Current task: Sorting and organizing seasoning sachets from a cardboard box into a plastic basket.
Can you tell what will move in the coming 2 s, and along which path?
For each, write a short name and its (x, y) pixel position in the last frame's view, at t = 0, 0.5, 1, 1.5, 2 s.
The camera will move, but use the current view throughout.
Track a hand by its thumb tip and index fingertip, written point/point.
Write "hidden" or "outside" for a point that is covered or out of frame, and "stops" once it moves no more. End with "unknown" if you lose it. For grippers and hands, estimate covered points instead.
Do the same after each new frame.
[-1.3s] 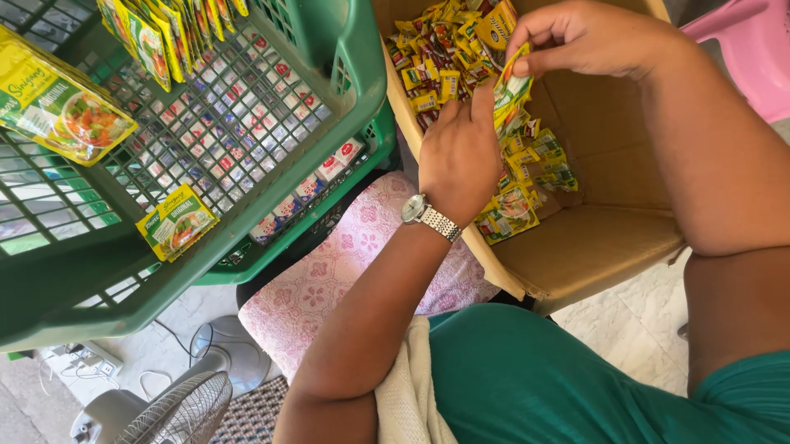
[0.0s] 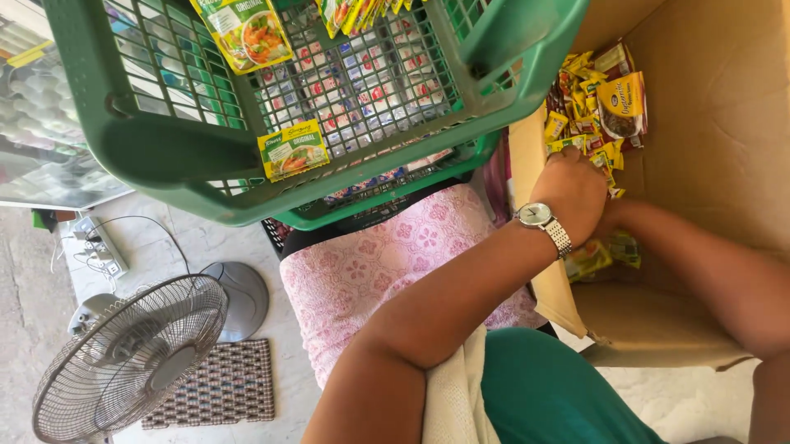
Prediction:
yellow-green seasoning sachet bunch: hidden (631, 172) (657, 125) (681, 109) (658, 115)
left hand: (593, 198)/(586, 188) (617, 191)/(610, 172) (645, 163)/(633, 73) (640, 126)/(632, 106) (643, 128)/(628, 123)
right hand: (580, 245)/(571, 232) (635, 182)/(621, 167) (678, 115)/(671, 105) (698, 119)/(701, 98) (659, 135)/(660, 120)

